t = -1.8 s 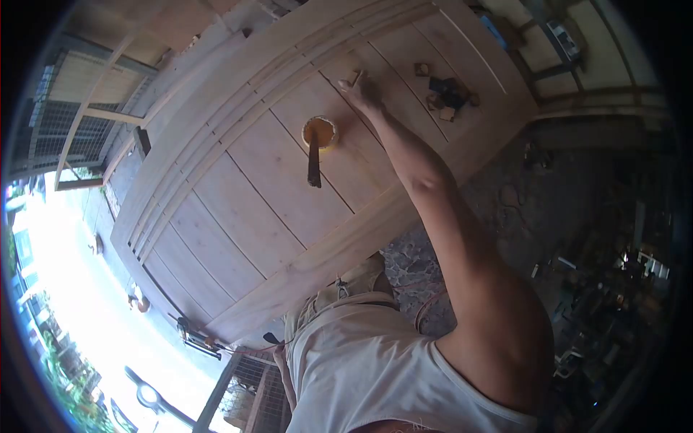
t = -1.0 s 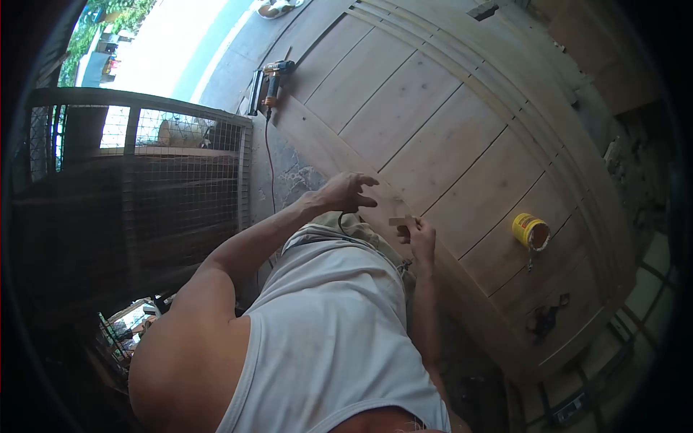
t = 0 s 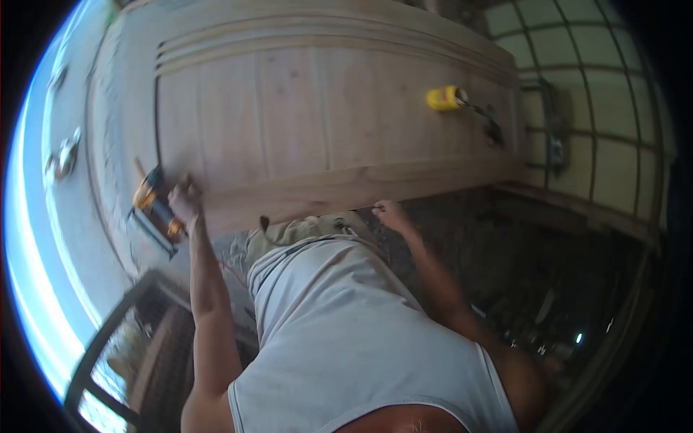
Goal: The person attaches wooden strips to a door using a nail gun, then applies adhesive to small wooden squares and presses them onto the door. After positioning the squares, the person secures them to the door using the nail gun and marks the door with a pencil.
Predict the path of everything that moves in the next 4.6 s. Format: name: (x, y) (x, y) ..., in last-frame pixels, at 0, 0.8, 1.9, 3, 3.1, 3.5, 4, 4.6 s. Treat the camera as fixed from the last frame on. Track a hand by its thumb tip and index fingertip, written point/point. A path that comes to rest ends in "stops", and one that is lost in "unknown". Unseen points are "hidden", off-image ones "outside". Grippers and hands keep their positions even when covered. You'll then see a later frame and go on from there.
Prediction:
small wooden spacer strip: hidden hidden (202, 185) (178, 185) (179, 184) (182, 183) (187, 184) (187, 184)
dark pyramid-shaped wooden square: hidden hidden (283, 184) (185, 162) stops
yellow and black nail gun: (155, 208) (155, 208) (155, 208) (155, 208) (155, 208) (155, 208) (152, 203) (146, 243)
left hand: (189, 182)/(185, 185) (277, 228)/(263, 225) (278, 188)/(276, 184) (184, 191)/(179, 192) (184, 191)/(178, 192) (184, 192)/(177, 192) (168, 210)/(154, 213) (166, 251)/(159, 255)
right hand: (373, 209)/(376, 205) (483, 160)/(484, 159) (297, 186)/(292, 176) (183, 158)/(184, 151) (183, 158)/(184, 150) (181, 165)/(176, 154) (211, 160)/(210, 148) (336, 256)/(340, 251)

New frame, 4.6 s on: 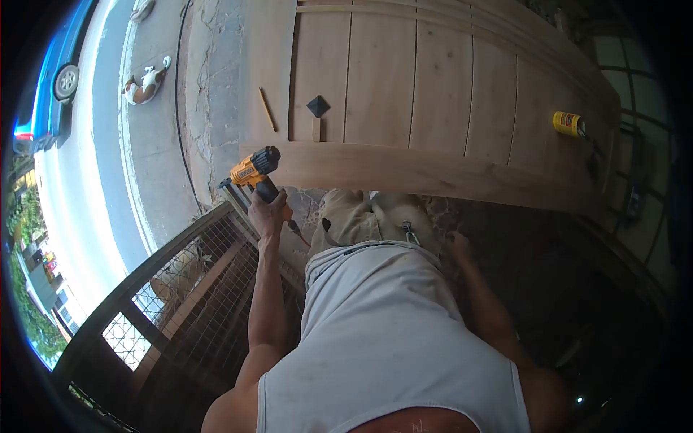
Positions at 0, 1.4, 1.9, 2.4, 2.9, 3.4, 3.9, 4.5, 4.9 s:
yellow and black nail gun: (256, 179) hidden (439, 294) (514, 212) (526, 166) stops
yellow glue tub: (567, 123) (567, 123) (567, 123) (567, 123) (567, 123) (567, 123) (566, 123) (529, 113) (447, 133)
glue spreader stick: (594, 146) (594, 146) hidden hidden hidden hidden (592, 147) (558, 135) (472, 185)
left hand: (284, 192)/(271, 194) (356, 208)/(346, 204) (294, 204)/(284, 200) (319, 211)/(311, 211) (386, 216)/(377, 222) (443, 166)/(433, 164) (568, 144)/(574, 121) (536, 131)/(536, 107) (452, 144)/(442, 113)
right hand: (443, 239)/(446, 234) (381, 299)/(382, 297) (431, 307)/(428, 309) (517, 236)/(511, 234) (532, 183)/(527, 185) (552, 199)/(549, 201) (456, 278)/(453, 278) (518, 251)/(518, 249) (505, 152)/(498, 146)

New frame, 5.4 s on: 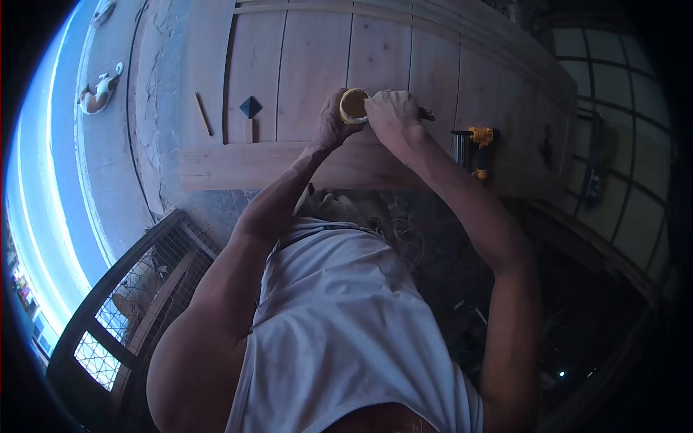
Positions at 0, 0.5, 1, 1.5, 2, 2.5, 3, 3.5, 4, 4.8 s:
dark pyramid-shaped wooden square: (250, 107) (250, 107) (250, 107) (251, 106) (250, 94) (281, 95) (293, 100) (290, 96) (291, 98) (285, 90)
glue spreader stick: (401, 109) (386, 113) (401, 134) (386, 144) (364, 149) (342, 160) (319, 165) (321, 162) (318, 161) (328, 159)
left hand: (365, 122)/(353, 93) (363, 123)/(351, 93) (365, 123)/(349, 92) (259, 114)/(244, 102) (253, 100)/(248, 95) (260, 102)/(289, 95) (268, 113)/(307, 100) (265, 106)/(303, 95) (264, 106)/(304, 99) (259, 98)/(300, 86)
right hand: (381, 112)/(381, 112) (393, 116)/(395, 118) (425, 155)/(422, 150) (403, 169)/(400, 176) (360, 173)/(359, 171) (352, 193)/(350, 180) (332, 195)/(343, 173) (339, 197)/(345, 176) (340, 192)/(342, 173) (345, 194)/(346, 176)

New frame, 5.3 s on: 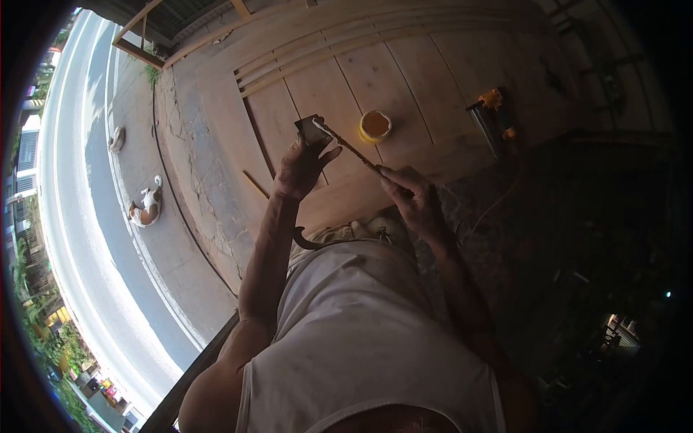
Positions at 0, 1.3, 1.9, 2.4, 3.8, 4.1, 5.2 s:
dark pyramid-shaped wooden square: (311, 130) (311, 134) (299, 136) (251, 167) (283, 158) (263, 170) (293, 164)
glue spreader stick: (354, 152) (346, 163) (348, 172) (418, 117) (409, 116) stops
left hand: (295, 140)/(318, 122) (298, 144)/(319, 127) (284, 145)/(302, 129) (248, 170)/(253, 164) (291, 159)/(275, 154) (273, 171)/(258, 168) (300, 168)/(286, 159)
right hand: (386, 183)/(381, 168) (375, 188)/(371, 174) (383, 191)/(380, 178) (388, 111)/(388, 110) (302, 182)/(308, 183) (301, 184)/(309, 185) (307, 185)/(309, 183)

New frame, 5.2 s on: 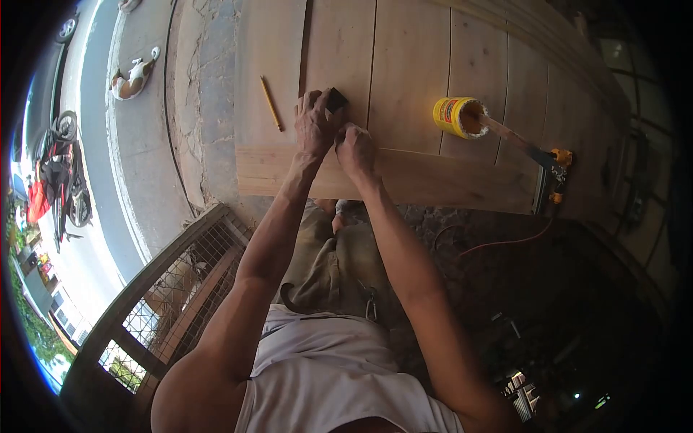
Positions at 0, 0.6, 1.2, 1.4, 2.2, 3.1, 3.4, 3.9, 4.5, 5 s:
small wooden spacer strip: (340, 132) (330, 126) (328, 124) (329, 124) (334, 132) (334, 132) (334, 132) hidden hidden hidden
yellow and black nail gun: (554, 175) (554, 175) (554, 175) (554, 175) (554, 175) (558, 176) (574, 196) (479, 188) (377, 101) (361, 95)
yellow glue tub: (460, 117) (460, 117) (460, 117) (460, 117) (460, 117) (520, 77) (515, 80) stops
glue spreader stick: (521, 144) (521, 144) (521, 144) (521, 144) (521, 144) (580, 92) (573, 107) stops
left hand: (342, 110)/(330, 89) (339, 140)/(317, 118) (335, 139)/(323, 127) (336, 139)/(324, 126) (423, 145)/(411, 91) (544, 102)/(529, 58) (463, 112)/(443, 77) (340, 115)/(311, 93) (334, 113)/(314, 95) (333, 113)/(315, 97)
right hand: (338, 135)/(342, 134) (347, 106)/(351, 103) (331, 101)/(342, 96) (332, 100)/(343, 94) (437, 229)/(447, 222) (561, 181)/(563, 170) (568, 199)/(570, 196) (478, 219)/(471, 204) (371, 123)/(374, 110) (358, 111)/(360, 106)

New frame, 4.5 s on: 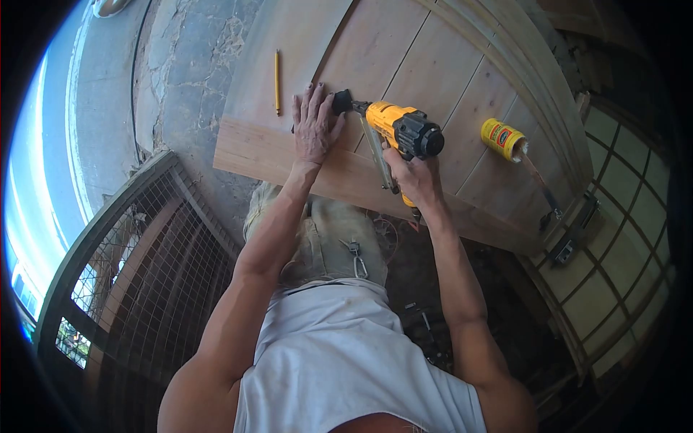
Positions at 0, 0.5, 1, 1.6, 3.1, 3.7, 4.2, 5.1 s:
small wooden spacer strip: hidden hidden hidden hidden (334, 128) (388, 143) (392, 151) (393, 154)
yellow and black nail gun: (400, 134) (388, 123) (384, 121) (369, 151) (442, 225) (493, 208) (495, 209) (494, 214)
yellow pencil: (277, 82) (277, 82) (277, 82) (277, 82) (277, 82) (277, 82) (277, 82) (296, 81)
left hand: (342, 115)/(332, 92) (342, 114)/(332, 94) (341, 115)/(332, 94) (341, 116)/(331, 94) (338, 133)/(322, 124) (394, 149)/(380, 143) (393, 165)/(385, 157) (303, 97)/(296, 96)
right hand: (390, 154)/(392, 139) (380, 137)/(380, 129) (377, 134)/(379, 124) (368, 168)/(373, 150) (439, 244)/(458, 223) (487, 216)/(504, 212) (487, 221)/(506, 218) (397, 288)/(395, 285)

